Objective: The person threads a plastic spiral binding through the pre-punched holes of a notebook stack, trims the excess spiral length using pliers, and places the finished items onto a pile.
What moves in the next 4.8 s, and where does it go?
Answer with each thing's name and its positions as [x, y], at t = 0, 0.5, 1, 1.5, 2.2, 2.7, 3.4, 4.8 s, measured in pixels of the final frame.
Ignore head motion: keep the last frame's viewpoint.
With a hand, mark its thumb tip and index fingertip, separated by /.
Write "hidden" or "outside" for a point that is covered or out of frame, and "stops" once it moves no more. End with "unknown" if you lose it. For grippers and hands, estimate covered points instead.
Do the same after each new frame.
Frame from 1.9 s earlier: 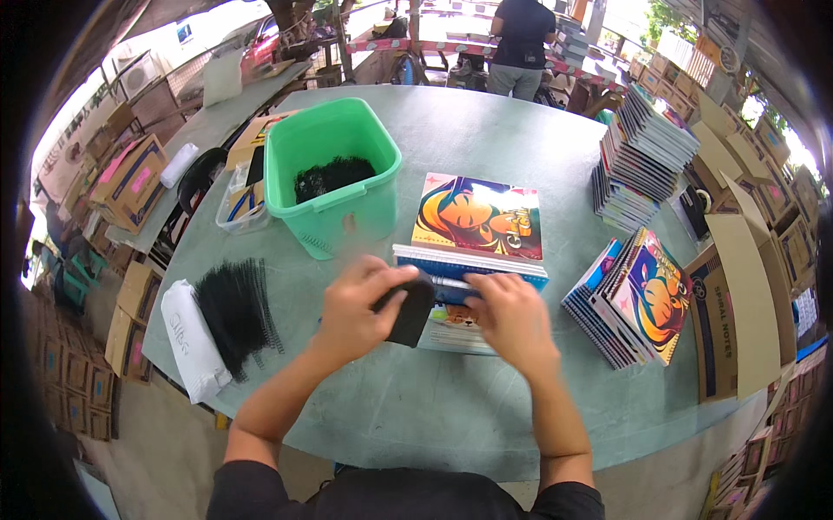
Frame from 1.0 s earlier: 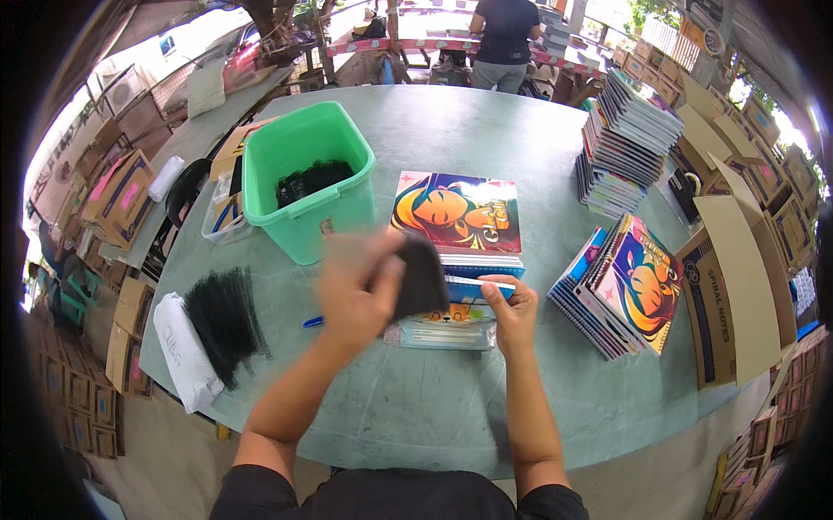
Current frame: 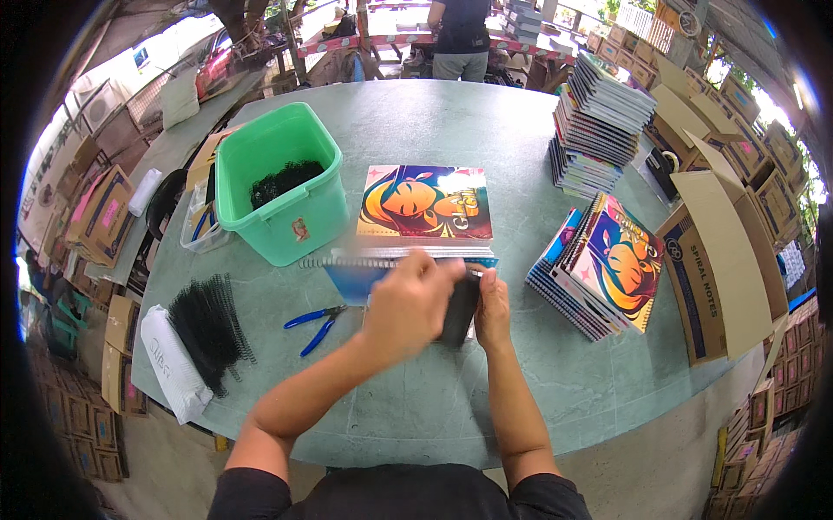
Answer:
black rubber pad: [458, 309] [432, 370] stops
blue-handled pliers: [316, 326] [316, 326] [316, 326] [316, 326] [315, 314] [324, 289] [273, 267] [285, 341]
colorful notebook with blue back: [364, 281] [365, 286] [399, 295] [379, 291] [385, 292] [384, 291] [397, 289] [607, 255]
black spiral coil: [364, 263] [379, 272] [404, 279] [403, 266] [399, 271] [407, 272] [402, 273] hidden
left hand: [448, 289]/[454, 273] [474, 294]/[475, 277] [563, 412]/[582, 398] [555, 418]/[558, 407] [313, 331]/[310, 306] [332, 299]/[331, 287] [307, 279]/[304, 284] [285, 321]/[271, 309]
right hand: [484, 270]/[451, 270] [461, 288]/[461, 278] [467, 297]/[471, 269] [472, 277]/[472, 268] [333, 271]/[323, 252] [337, 277]/[318, 270] [332, 299]/[326, 287] [601, 226]/[619, 222]

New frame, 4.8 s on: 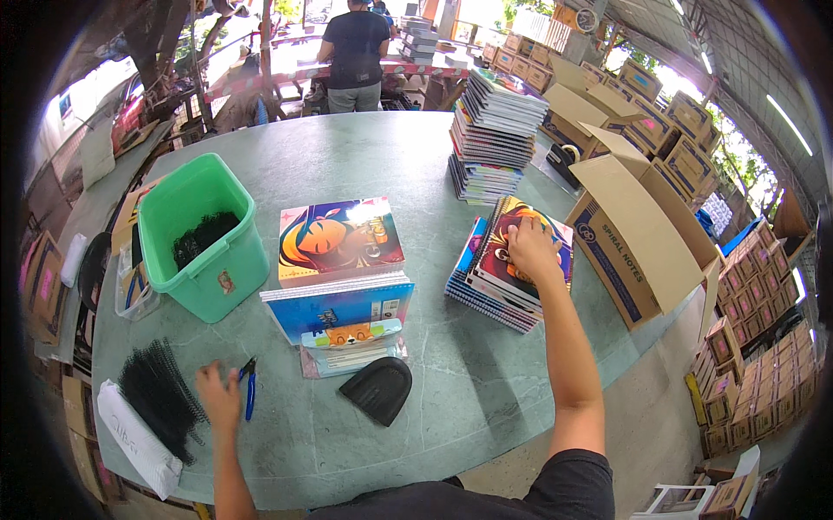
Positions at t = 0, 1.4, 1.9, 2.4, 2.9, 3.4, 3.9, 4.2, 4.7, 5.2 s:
black rubber pad: [379, 389] [379, 389] [379, 389] [379, 389] [379, 389] [379, 389] [379, 389] [379, 389] [379, 400] [291, 376]
colorful notebook with blue back: [338, 312] [333, 310] [367, 320] [366, 287] [375, 292] [372, 298] [369, 296] [368, 298] [356, 305] [336, 312]
black spiral coil: hidden [226, 351] [255, 380] [246, 344] [241, 373] [246, 356] [252, 340] [220, 343] [222, 338] [237, 333]
left hand: [231, 374]/[215, 364] [227, 303]/[230, 295] [244, 314]/[257, 317] [256, 332]/[254, 319] [270, 343]/[264, 332] [264, 328]/[261, 329] [258, 343]/[248, 329] [261, 334]/[253, 326] [377, 389]/[375, 369] [283, 369]/[287, 348]
right hand: [510, 228]/[527, 221] [325, 315]/[330, 287] [334, 353]/[305, 350] [275, 309]/[296, 293] [283, 321]/[292, 311] [286, 332]/[274, 321] [280, 323]/[277, 309] [279, 328]/[279, 316] [310, 316]/[308, 305] [307, 315]/[310, 310]

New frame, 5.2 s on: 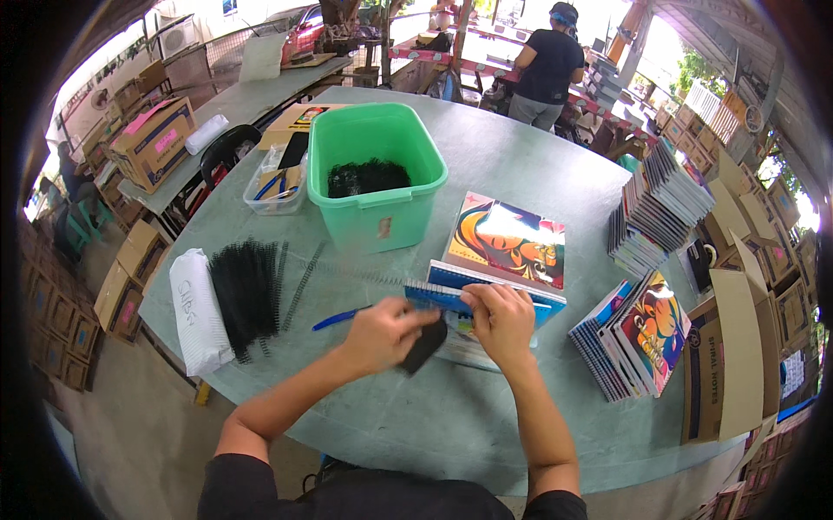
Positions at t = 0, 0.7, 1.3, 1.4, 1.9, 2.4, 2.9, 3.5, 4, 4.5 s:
black rubber pad: [423, 342] [433, 282] [469, 337] [478, 334] [488, 347] [514, 359] [467, 407] stops
blue-handled pliers: [337, 320] [337, 320] [337, 320] [337, 320] [337, 320] [337, 320] [337, 320] [337, 320] [366, 323] [393, 291]
colorful notebook with blue back: [466, 303] [479, 311] [490, 296] [505, 313] [487, 305] [470, 302] [473, 296] [474, 313] [483, 305] [472, 305]
black spiral coil: [388, 279] [420, 276] [449, 272] [410, 281] [456, 285] [473, 289] [474, 287] [470, 304] [477, 292] [482, 294]
left hand: [413, 332]/[429, 315] [417, 277]/[419, 248] [460, 322]/[480, 306] [462, 314]/[481, 296] [479, 318]/[496, 300] [510, 310]/[523, 293] [522, 339]/[536, 322] [502, 360]/[501, 345] [360, 341]/[360, 325] [407, 308]/[406, 296]
right hand: [466, 296]/[470, 293] [507, 317]/[508, 303] [517, 312]/[518, 308] [518, 311]/[519, 307] [522, 311]/[518, 306] [553, 306]/[515, 304] [517, 318]/[515, 308] [519, 331]/[527, 303] [412, 279]/[413, 262] [428, 275]/[405, 262]

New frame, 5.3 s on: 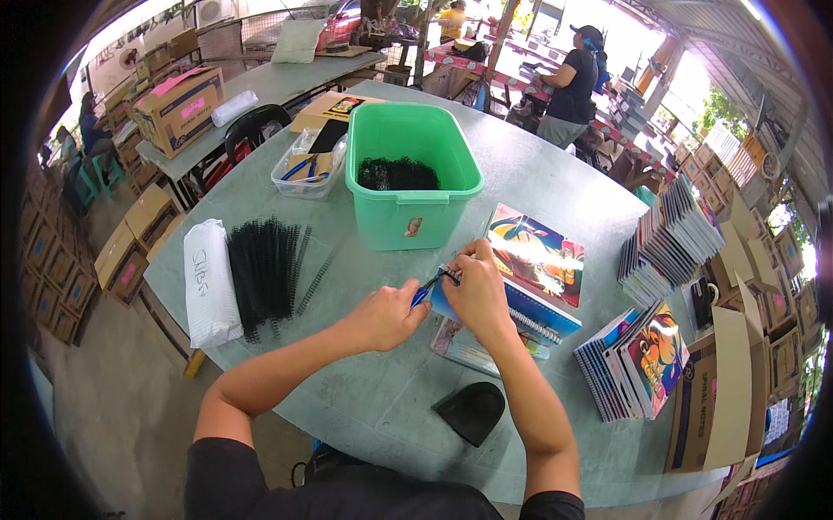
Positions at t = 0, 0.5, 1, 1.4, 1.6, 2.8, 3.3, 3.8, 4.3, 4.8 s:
black rubber pad: [472, 411] [472, 411] [472, 411] [472, 411] [472, 411] [472, 411] [472, 411] [472, 411] [472, 411] [448, 319]
blue-handled pliers: [424, 291] [393, 328] [393, 318] [388, 324] [383, 326] [360, 311] stops
colorful notebook with blue back: [501, 315] [481, 306] [732, 255] [651, 358] [650, 357] [660, 356] stops
colorful notebook with blue back: [536, 309] [536, 309] [536, 309] [536, 309] [536, 309] [518, 316] [522, 317] [525, 310] [518, 314] [496, 307]
black spiral coil: [314, 282] [314, 282] [314, 282] [314, 282] [314, 282] [402, 305] [434, 285] [440, 273] [424, 261] [429, 270]
left hand: [426, 309]/[418, 295] [388, 339]/[389, 314] [396, 329]/[391, 302] [393, 338]/[387, 307] [385, 339]/[382, 307] [425, 305]/[429, 276] [449, 283]/[440, 290] [431, 279]/[422, 268] [470, 374]/[454, 360] [438, 306]/[457, 288]
right hand: [446, 282]/[452, 266] [486, 325]/[493, 292] [744, 320]/[751, 302] [672, 396]/[672, 382] [673, 393]/[670, 380] [449, 301]/[469, 292] [460, 291]/[464, 283] [461, 276]/[467, 268] [463, 288]/[472, 272] [516, 301]/[517, 300]

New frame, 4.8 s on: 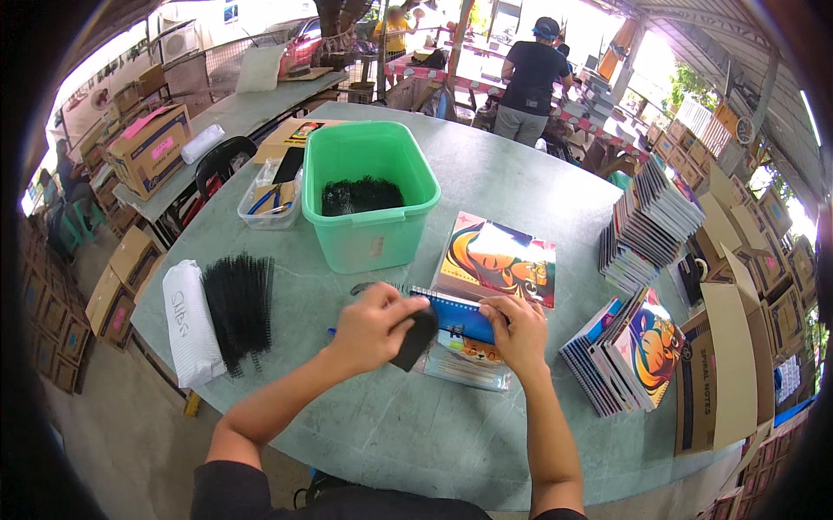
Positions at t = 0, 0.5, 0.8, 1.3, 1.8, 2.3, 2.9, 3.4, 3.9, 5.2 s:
black rubber pad: [413, 335] [415, 339] [417, 312] [439, 322] [443, 334] [449, 370] [496, 308] [464, 416] [454, 409] [454, 409]
blue-handled pliers: [333, 331] [333, 331] [333, 331] [333, 331] [333, 331] [333, 331] [333, 331] [333, 331] [333, 331] [382, 313]
colorful notebook with blue back: [461, 317] [458, 320] [464, 323] [482, 326] [480, 324] [456, 312] [502, 328] [436, 317] [458, 319] [475, 318]
black spiral coil: [391, 287] [363, 284] [385, 288] [424, 294] [465, 301] [450, 289] [443, 299] [438, 307] [449, 305] [426, 279]
left hand: [405, 322]/[420, 302] [408, 318]/[421, 299] [404, 291]/[412, 266] [424, 301]/[438, 280] [437, 298]/[445, 282] [459, 337]/[470, 325] [483, 291]/[480, 268] [477, 395]/[482, 381] [495, 333]/[491, 317] [382, 337]/[385, 324]
right hand: [485, 307]/[487, 306] [473, 311]/[473, 305] [476, 316]/[476, 310] [511, 331]/[516, 318] [518, 324]/[518, 318] [516, 324]/[516, 319] [543, 321]/[516, 311] [501, 325]/[499, 315] [521, 329]/[519, 320] [421, 287]/[411, 266]

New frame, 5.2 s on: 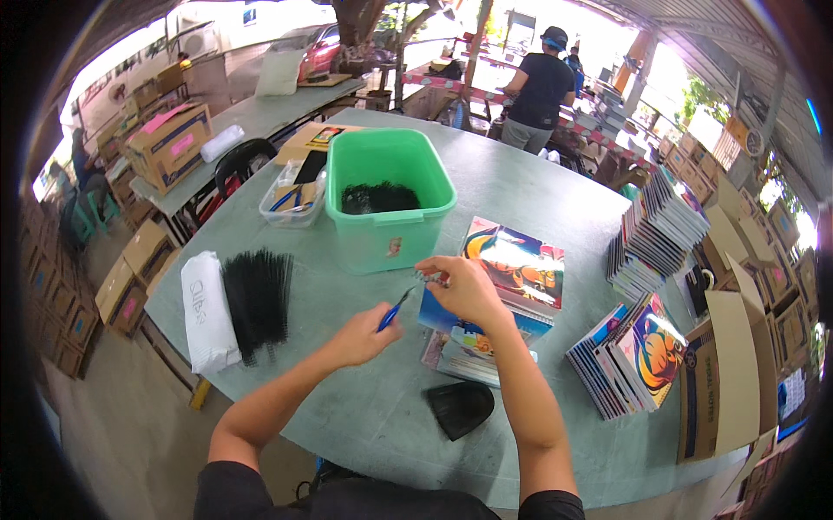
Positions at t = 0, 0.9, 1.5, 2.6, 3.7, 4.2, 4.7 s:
blue-handled pliers: [392, 313] [403, 315] [409, 314] [389, 324] [370, 324] [375, 327] [376, 328]
colorful notebook with blue back: [482, 320] [472, 323] [466, 313] [643, 314] [654, 329] stops
black spiral coil: [436, 279] [492, 316] [470, 300] hidden hidden hidden hidden
left hand: [392, 335]/[394, 323] [410, 320]/[412, 326] [423, 319]/[417, 315] [397, 334]/[395, 325] [372, 336]/[363, 311] [379, 340]/[367, 313] [381, 340]/[369, 315]
right hand: [431, 286]/[423, 266] [432, 296]/[430, 281] [433, 218]/[444, 176] [645, 328]/[650, 315] [618, 364]/[622, 344] [612, 322]/[616, 311] [464, 289]/[454, 267]

